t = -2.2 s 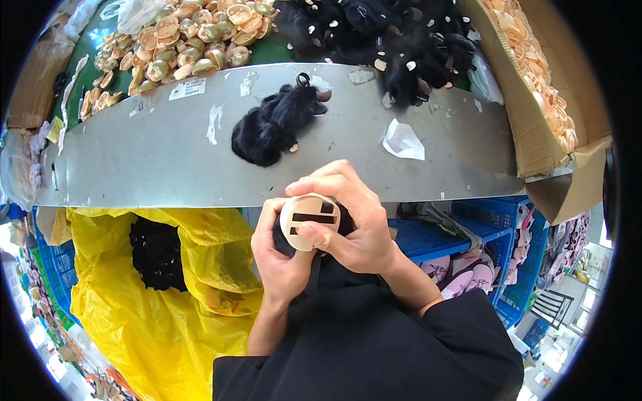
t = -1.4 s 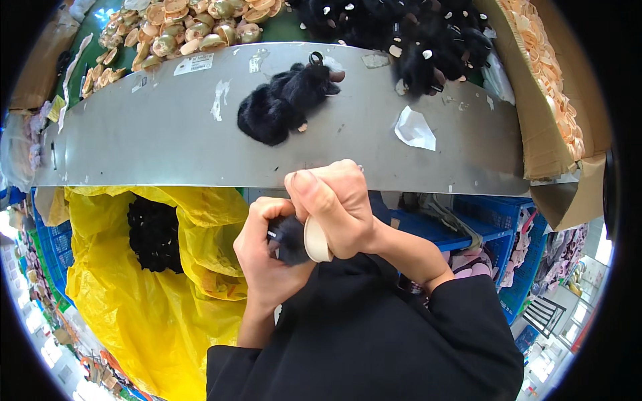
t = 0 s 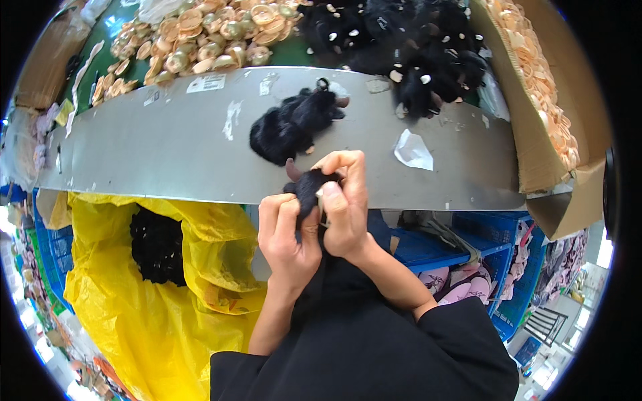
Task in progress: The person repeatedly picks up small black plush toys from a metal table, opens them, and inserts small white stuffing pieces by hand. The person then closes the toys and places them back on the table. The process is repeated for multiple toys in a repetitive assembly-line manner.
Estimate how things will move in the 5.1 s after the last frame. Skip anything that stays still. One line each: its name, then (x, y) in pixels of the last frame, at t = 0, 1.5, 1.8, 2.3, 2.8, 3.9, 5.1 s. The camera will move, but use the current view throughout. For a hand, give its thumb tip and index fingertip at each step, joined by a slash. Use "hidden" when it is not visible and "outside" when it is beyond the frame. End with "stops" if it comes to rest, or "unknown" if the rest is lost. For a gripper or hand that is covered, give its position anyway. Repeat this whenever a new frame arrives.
black plush toy with horns: (295, 122) (299, 108) (301, 125) (310, 195) (306, 230) (317, 237) (264, 183)
gold plastic face shell: hidden (258, 44) (383, 64) (363, 177) (353, 205) (359, 208) (317, 181)
left hand: (315, 207)/(305, 206) (314, 146)/(306, 110) (296, 150)/(287, 127) (285, 207)/(274, 166) (280, 225)/(285, 192) (297, 250)/(301, 214) (286, 197)/(273, 178)
right hand: (328, 186)/(327, 174) (259, 35)/(262, 29) (380, 55)/(368, 53) (326, 182)/(320, 170) (318, 205)/(322, 209) (325, 222)/(327, 216) (298, 184)/(297, 165)

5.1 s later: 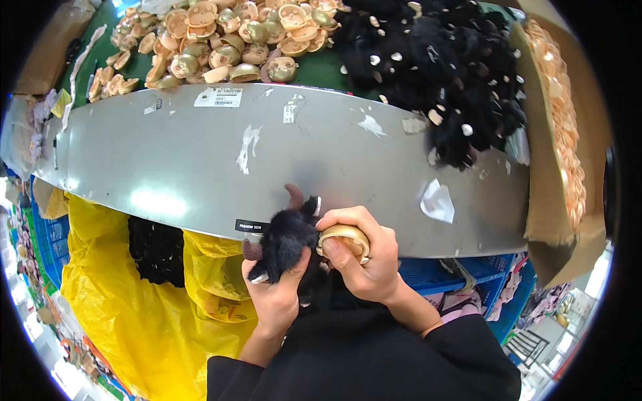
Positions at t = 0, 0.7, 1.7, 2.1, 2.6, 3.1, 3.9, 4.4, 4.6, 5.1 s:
black plush toy with horns: (287, 244) (295, 256) (468, 224) (480, 197) (436, 205) (396, 285) (408, 272) (424, 278) (432, 288) (435, 272)
gold plastic face shell: (343, 244) (333, 255) (492, 243) (498, 198) (451, 199) (413, 291) (426, 285) (423, 294) (426, 302) hidden
left hand: (308, 251)/(293, 228) (309, 262)/(313, 255) (464, 240)/(459, 220) (476, 199)/(473, 184) (440, 217)/(433, 200) (401, 294)/(395, 258) (417, 286)/(422, 265) (417, 286)/(420, 264) (428, 310)/(415, 274) (432, 282)/(418, 258)
right hand: (322, 244)/(323, 225) (311, 279)/(308, 234) (493, 237)/(485, 222) (493, 190)/(493, 178) (458, 191)/(450, 176) (440, 297)/(388, 234) (439, 300)/(392, 250) (416, 312)/(422, 271) (423, 316)/(432, 289) (429, 286)/(438, 275)

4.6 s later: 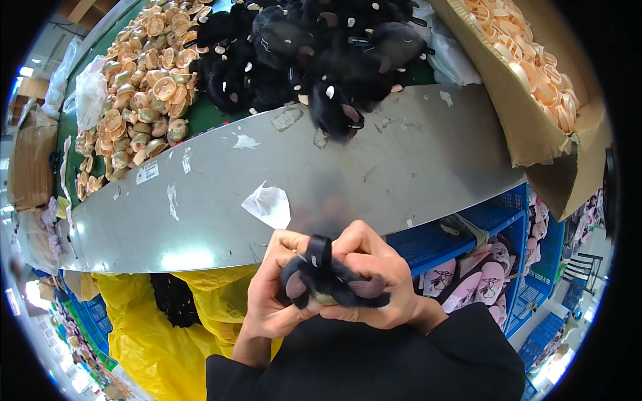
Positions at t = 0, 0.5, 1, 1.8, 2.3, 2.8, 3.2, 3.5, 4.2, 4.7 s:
black plush toy with horns: (329, 281) (330, 262) (283, 226) (316, 221) (299, 257) (310, 272) (303, 265) (293, 246) (274, 241) (290, 243)
left hand: (328, 307)/(309, 269) (327, 274)/(309, 251) (291, 235)/(266, 220) (308, 266)/(289, 251) (296, 269)/(283, 277) (296, 295)/(279, 243) (305, 262)/(300, 240) (282, 255)/(271, 233) (259, 248)/(248, 226) (277, 249)/(268, 229)
right hand: (319, 314)/(327, 282) (317, 280)/(335, 265) (292, 237)/(293, 213) (304, 232)/(331, 181) (307, 284)/(285, 226) (318, 264)/(300, 269) (332, 251)/(326, 241) (500, 37)/(503, 35) (474, 26)/(481, 29) (451, 63)/(430, 40)

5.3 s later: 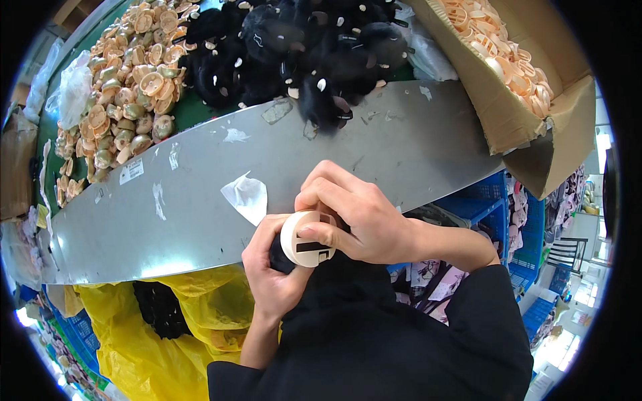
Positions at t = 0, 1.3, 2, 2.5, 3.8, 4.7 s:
black plush toy with horns: (291, 253) (277, 221) (285, 219) hidden hidden hidden
black plush toy with horns: hidden hidden hidden hidden (212, 200) (263, 244)
left hand: (318, 245)/(302, 224) (275, 238)/(269, 240) (298, 239)/(285, 243) (152, 332)/(143, 334) (235, 237)/(197, 216) (252, 312)/(241, 276)
right hand: (299, 230)/(303, 205) (276, 232)/(313, 223) (294, 173)/(295, 167) (162, 79)/(158, 66) (232, 190)/(236, 176) (278, 252)/(272, 249)

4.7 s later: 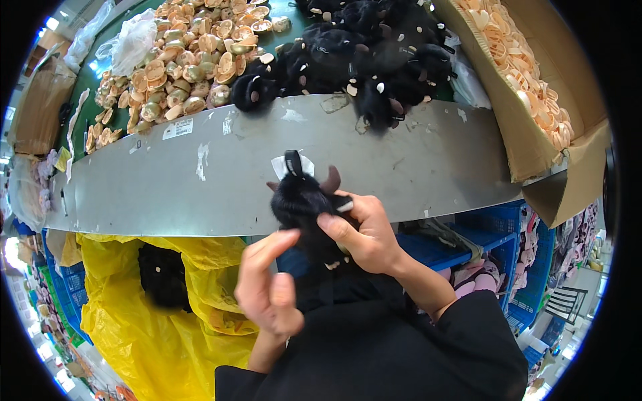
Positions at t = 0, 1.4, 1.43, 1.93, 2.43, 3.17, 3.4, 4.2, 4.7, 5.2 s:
black plush toy with horns: (309, 213) (294, 231) (294, 234) (312, 215) (271, 225) (288, 247) (295, 241) (294, 247) (290, 237) (262, 251)
gold plastic face shell: hidden (340, 247) (340, 251) (334, 253) (330, 269) (348, 238) (360, 245) (351, 246) (319, 236) (279, 253)
left hand: (286, 275)/(282, 238) (305, 236)/(285, 217) (302, 234)/(283, 214) (316, 275)/(308, 220) (260, 242)/(257, 212) (279, 242)/(281, 220) (301, 253)/(298, 220) (300, 253)/(293, 220) (298, 247)/(294, 228) (278, 255)/(278, 243)
right hand: (323, 222)/(315, 220) (310, 246)/(323, 242) (310, 248)/(323, 243) (306, 246)/(313, 231) (317, 275)/(308, 246) (331, 244)/(329, 214) (333, 251)/(329, 224) (330, 250)/(327, 232) (303, 229)/(301, 213) (264, 265)/(264, 233)

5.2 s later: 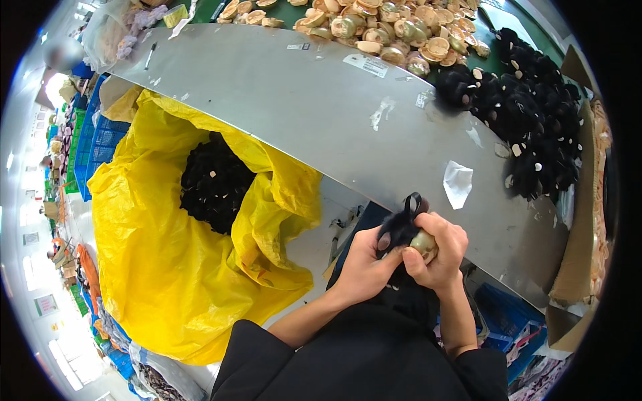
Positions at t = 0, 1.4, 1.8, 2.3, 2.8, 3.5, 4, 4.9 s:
black plush toy with horns: (399, 233) (431, 230) (446, 228) (446, 246) (450, 259) (441, 295) (434, 298) (450, 273)
gold plastic face shell: (423, 246) (462, 238) (463, 247) (464, 256) (463, 275) hidden hidden hidden
left hand: (410, 244)/(412, 233) (433, 232)/(428, 213) (455, 240)/(445, 223) (453, 261)/(450, 240) (448, 274)/(461, 250) (435, 303)/(446, 271) (427, 295)/(423, 287) (452, 280)/(439, 268)
right hand: (399, 248)/(418, 219) (449, 236)/(463, 212) (464, 219)/(468, 201) (474, 270)/(444, 234) (475, 282)/(445, 243) (428, 308)/(451, 295) (422, 314)/(450, 300) (434, 303)/(463, 280)

